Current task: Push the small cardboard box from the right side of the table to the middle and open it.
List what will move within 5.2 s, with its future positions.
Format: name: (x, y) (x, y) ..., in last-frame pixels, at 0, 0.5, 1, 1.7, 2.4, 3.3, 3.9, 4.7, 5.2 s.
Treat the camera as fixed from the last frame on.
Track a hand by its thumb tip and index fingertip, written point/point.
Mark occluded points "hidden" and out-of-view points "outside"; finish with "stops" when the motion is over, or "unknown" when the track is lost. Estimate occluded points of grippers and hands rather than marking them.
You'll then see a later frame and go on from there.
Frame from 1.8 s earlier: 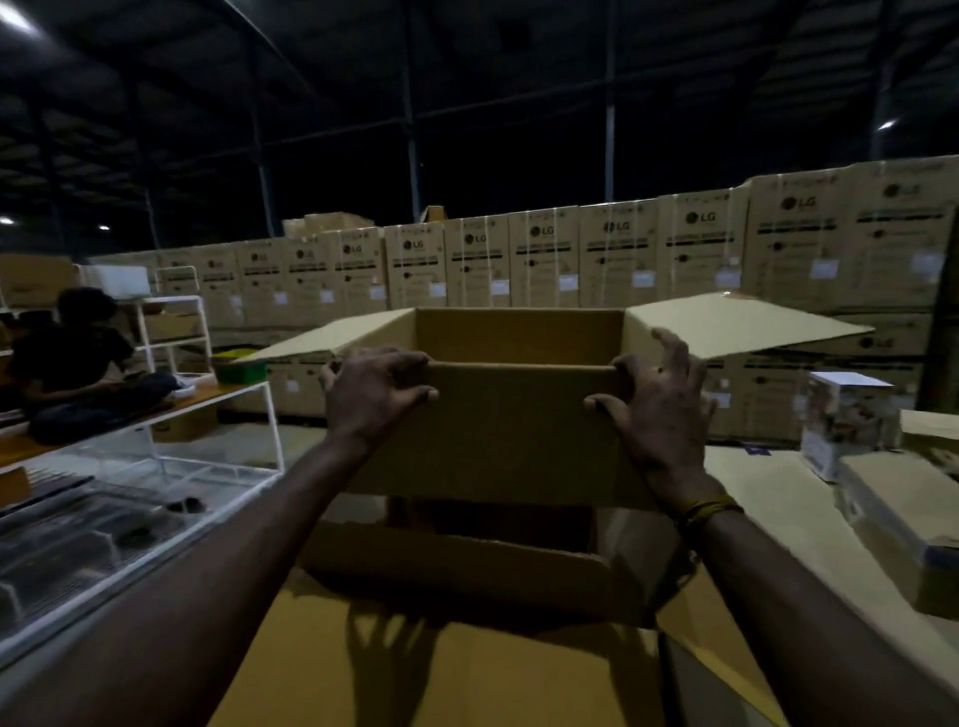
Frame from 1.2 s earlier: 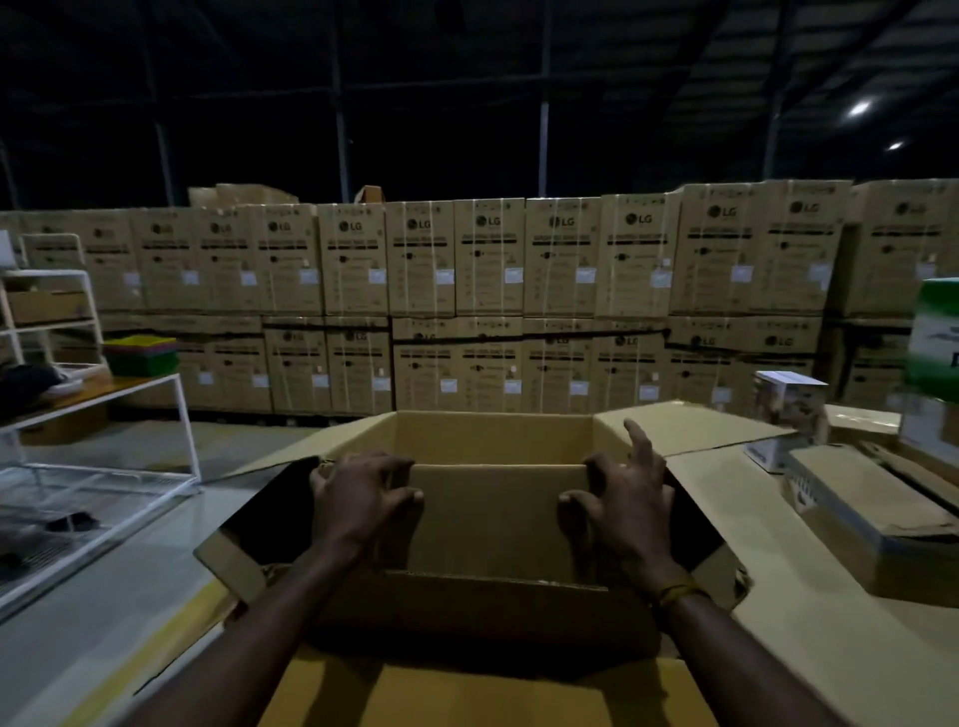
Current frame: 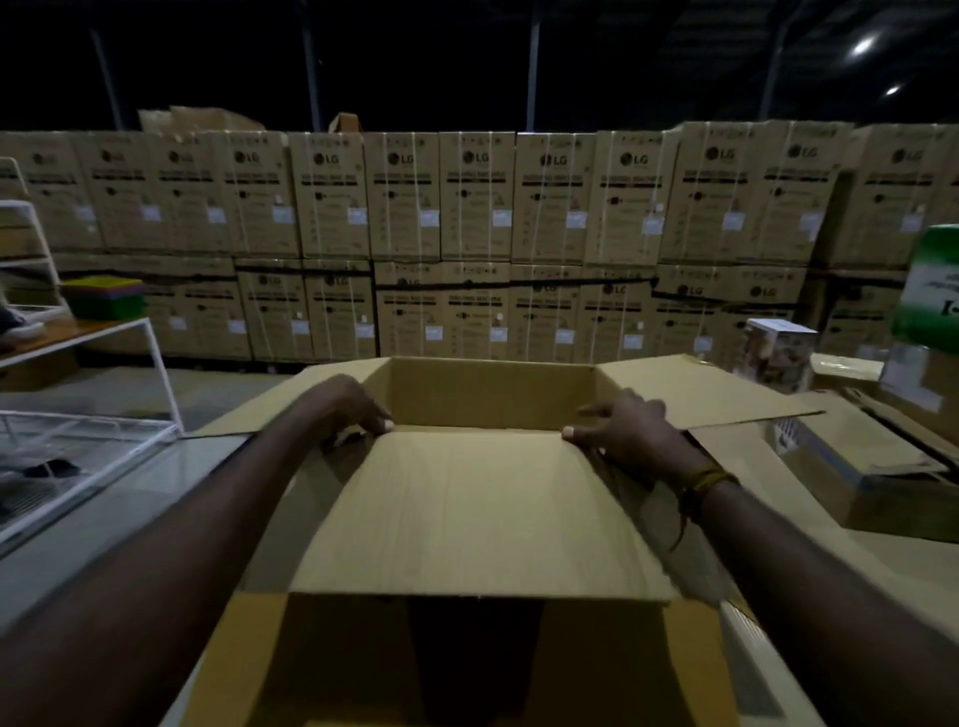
medium plain cardboard box: (487, 457) (487, 483) (487, 460) (491, 466) (498, 469) (491, 505) (479, 532) (495, 506) (500, 505)
left hand: (389, 429)/(388, 421) (440, 486)/(424, 493) (466, 453)/(470, 440) (470, 427)/(481, 376) (502, 436)/(499, 374) (500, 537)/(499, 474) (488, 499)/(486, 475) (500, 480)/(493, 421) (503, 444)/(504, 392)
right hand: (562, 431)/(581, 415) (541, 493)/(560, 486) (523, 446)/(518, 410) (533, 435)/(521, 377) (504, 436)/(514, 374) (518, 509)/(515, 453) (509, 513)/(496, 474) (535, 491)/(526, 421) (529, 453)/(521, 392)

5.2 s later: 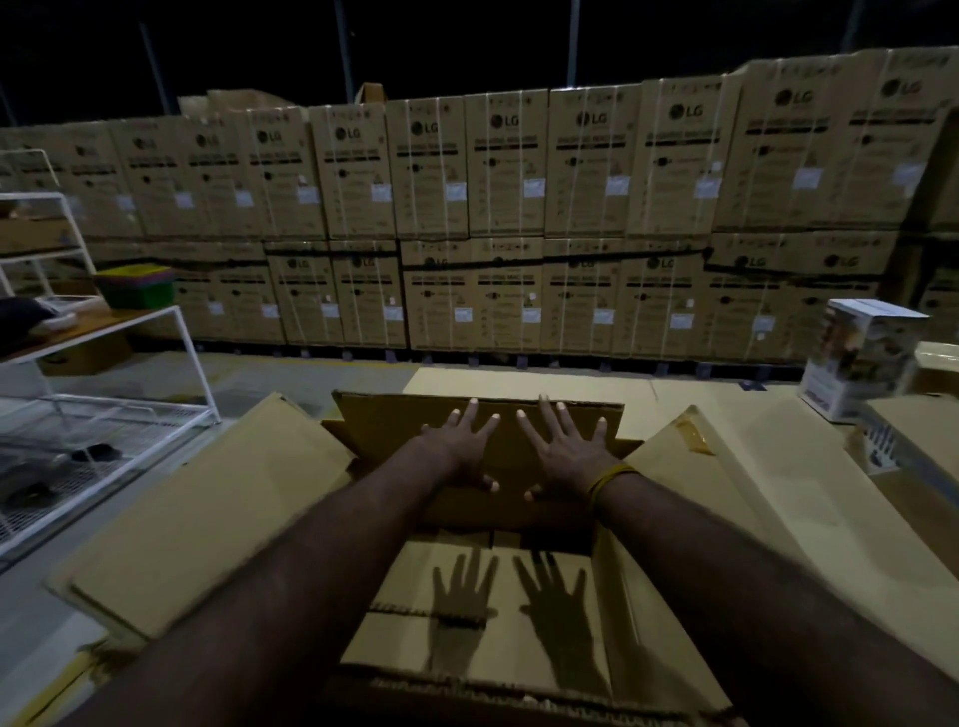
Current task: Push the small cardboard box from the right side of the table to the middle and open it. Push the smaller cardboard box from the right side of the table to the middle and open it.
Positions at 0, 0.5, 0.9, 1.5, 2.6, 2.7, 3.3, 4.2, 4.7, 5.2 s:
medium plain cardboard box: (487, 562) (486, 567) (479, 564) (458, 532) (566, 462) stops
small worn cardboard box: (917, 457) (917, 457) (917, 457) (917, 457) (917, 457) (917, 457) (917, 457) outside outside outside
left hand: (491, 484)/(497, 412) (500, 465)/(503, 404) (503, 464)/(507, 400) (572, 503)/(574, 426) outside outside outside outside outside outside
right hand: (527, 495)/(520, 411) (525, 474)/(519, 407) (519, 474)/(517, 406) (577, 506)/(582, 421) outside outside outside outside outside outside

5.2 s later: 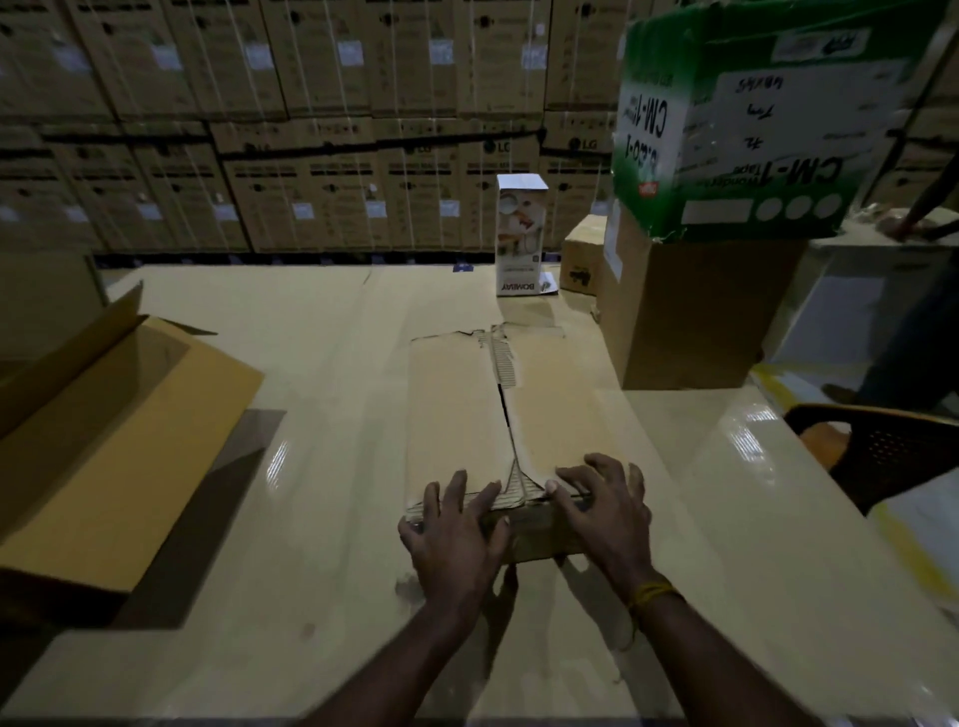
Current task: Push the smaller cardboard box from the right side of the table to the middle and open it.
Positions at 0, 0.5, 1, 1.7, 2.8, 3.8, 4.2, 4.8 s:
small worn cardboard box: (506, 435) (487, 490) (482, 477) (472, 456) (452, 505) (469, 453) (463, 485) (459, 462)
left hand: (507, 521)/(493, 483) (533, 677)/(504, 594) (504, 593)/(500, 532) (500, 427)/(485, 392) (460, 488)/(432, 439) (458, 390)/(447, 348) (458, 404)/(448, 380) (427, 431)/(424, 409)
right hand: (552, 485)/(560, 478) (512, 583)/(530, 541) (548, 534)/(557, 493) (579, 449)/(569, 415) (481, 467)/(494, 426) (468, 397)/(480, 351) (478, 418)/(480, 383) (449, 447)/(470, 404)

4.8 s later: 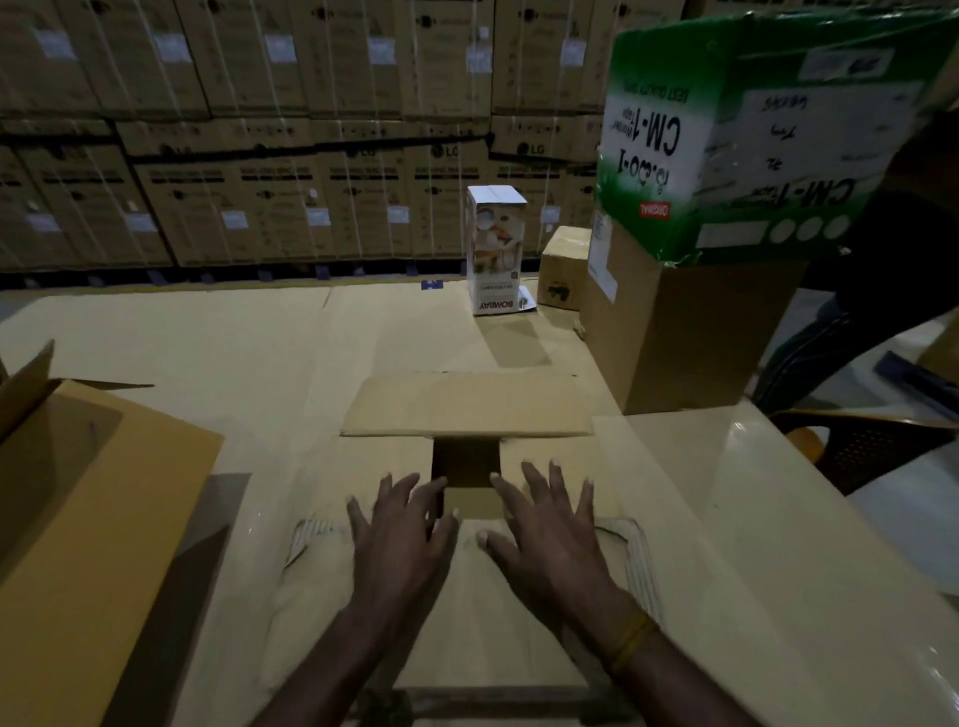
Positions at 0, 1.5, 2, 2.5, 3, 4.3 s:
small worn cardboard box: (468, 517) (473, 703) (470, 638) (459, 590) (454, 577) (507, 558)
left hand: (451, 506)/(439, 476) outside outside/(452, 711) outside/(449, 646) (495, 582)/(492, 525) (671, 557)/(671, 539)
right hand: (479, 524)/(496, 466) outside outside outside/(482, 661) (504, 650)/(515, 587) (673, 583)/(677, 546)

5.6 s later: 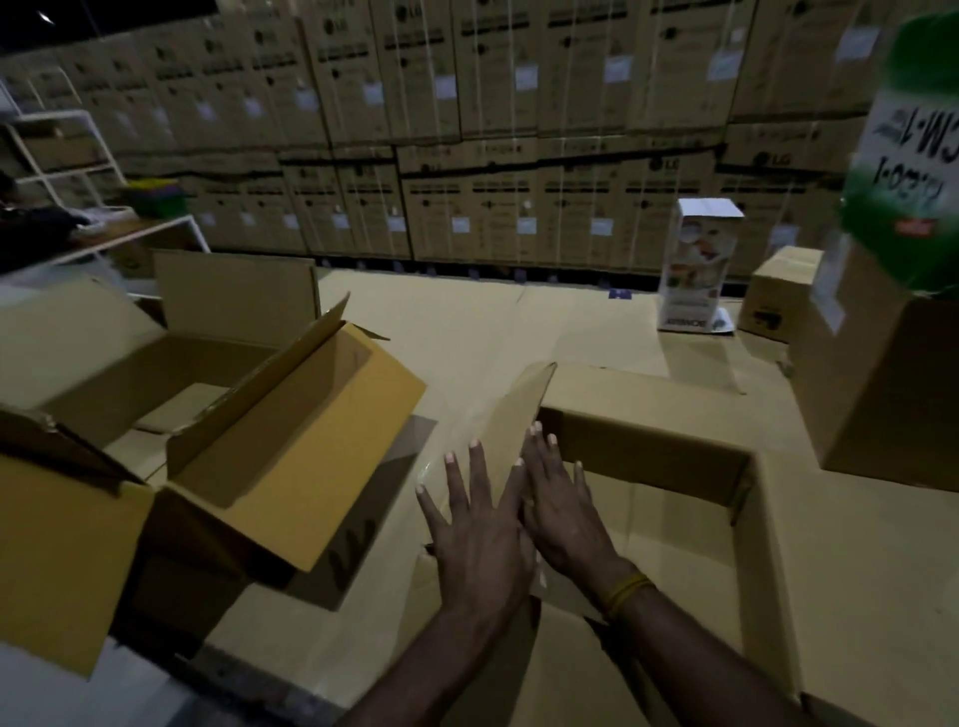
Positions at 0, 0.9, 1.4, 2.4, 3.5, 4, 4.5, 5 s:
small worn cardboard box: (637, 540) (579, 538) (557, 545) (586, 561) outside (269, 648) (75, 376) outside
left hand: (527, 526)/(515, 453) (420, 517)/(420, 490) (443, 544)/(448, 503) (483, 597)/(489, 579) outside/(424, 675) (166, 640)/(171, 558) unknown
right hand: (509, 488)/(537, 430) (414, 554)/(423, 498) (428, 578)/(450, 521) (668, 683)/(677, 645) outside outside unknown

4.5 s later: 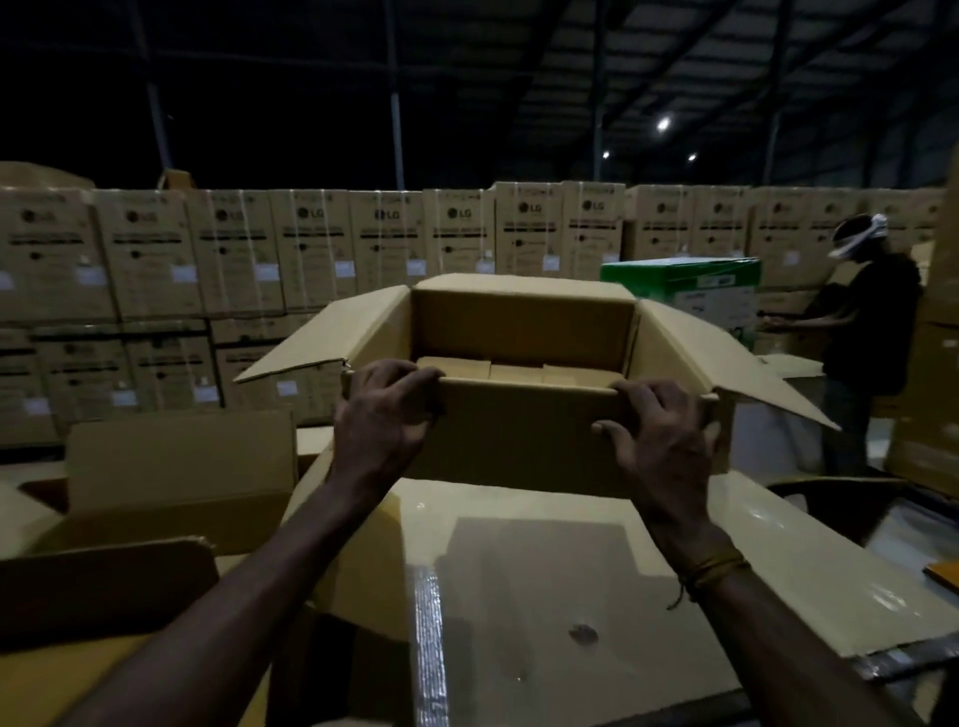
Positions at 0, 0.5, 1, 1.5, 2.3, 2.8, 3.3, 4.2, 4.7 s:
small worn cardboard box: (446, 414) (296, 330) (77, 412) (68, 463) (76, 475) (64, 502) (41, 522) (38, 504) (86, 515)

